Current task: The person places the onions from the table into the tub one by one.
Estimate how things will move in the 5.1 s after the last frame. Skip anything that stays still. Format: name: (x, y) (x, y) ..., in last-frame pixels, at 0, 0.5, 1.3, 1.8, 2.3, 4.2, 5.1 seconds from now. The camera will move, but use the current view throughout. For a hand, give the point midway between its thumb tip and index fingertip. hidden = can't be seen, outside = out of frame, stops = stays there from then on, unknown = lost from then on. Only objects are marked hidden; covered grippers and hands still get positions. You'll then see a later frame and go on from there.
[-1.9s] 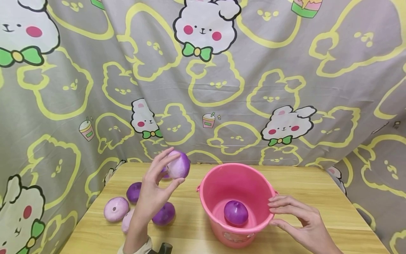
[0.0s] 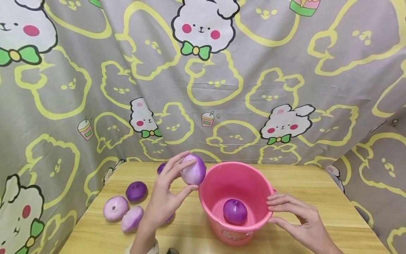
purple and white onion: (193, 170) (196, 172) (203, 176) (207, 179) (212, 183) (230, 220) (230, 220)
left hand: (196, 175) (200, 178) (205, 182) (210, 184) (216, 189) (216, 198) (199, 185)

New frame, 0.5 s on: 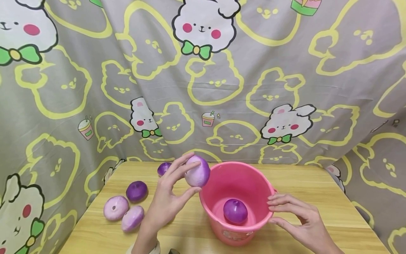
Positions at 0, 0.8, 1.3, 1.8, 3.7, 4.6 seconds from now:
purple and white onion: (197, 171) (203, 176) (208, 179) (213, 183) (230, 220) (230, 220)
left hand: (200, 178) (206, 182) (211, 184) (217, 189) (217, 198) (200, 185)

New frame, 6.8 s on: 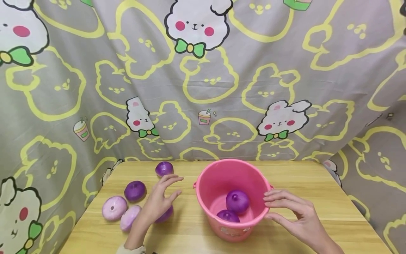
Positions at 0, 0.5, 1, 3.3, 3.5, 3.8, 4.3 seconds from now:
dark purple onion: (162, 211) (162, 211) (162, 211) (163, 210) (163, 208) (163, 206) (163, 199)
left hand: (181, 187) (179, 193) (176, 198) (171, 211) (171, 209) (171, 206) (171, 198)

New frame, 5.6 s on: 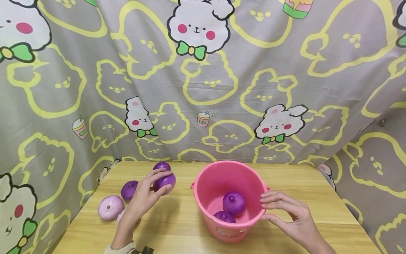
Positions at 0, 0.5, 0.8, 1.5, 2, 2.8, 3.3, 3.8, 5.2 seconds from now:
dark purple onion: (164, 182) (166, 177) (167, 174) (169, 167) (172, 164) (177, 163) (182, 164) (187, 166) (195, 170)
left hand: (171, 181) (172, 176) (174, 172) (174, 166) (177, 164) (182, 165) (186, 167) (192, 169) (201, 174)

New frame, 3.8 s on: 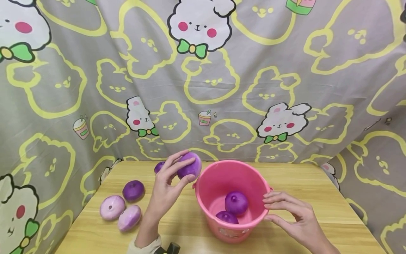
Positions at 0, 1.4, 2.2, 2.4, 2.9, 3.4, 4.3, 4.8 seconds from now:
dark purple onion: (188, 167) (197, 171) (203, 174) (206, 176) (210, 180) (213, 182) (217, 202) (217, 202)
left hand: (193, 170) (203, 174) (210, 179) (212, 180) (219, 186) (221, 188) (222, 188) (214, 183)

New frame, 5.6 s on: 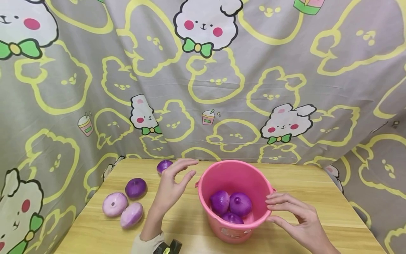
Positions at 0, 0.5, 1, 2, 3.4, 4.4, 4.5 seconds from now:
left hand: (197, 169) (190, 165) (187, 164) (185, 164) (177, 157) stops

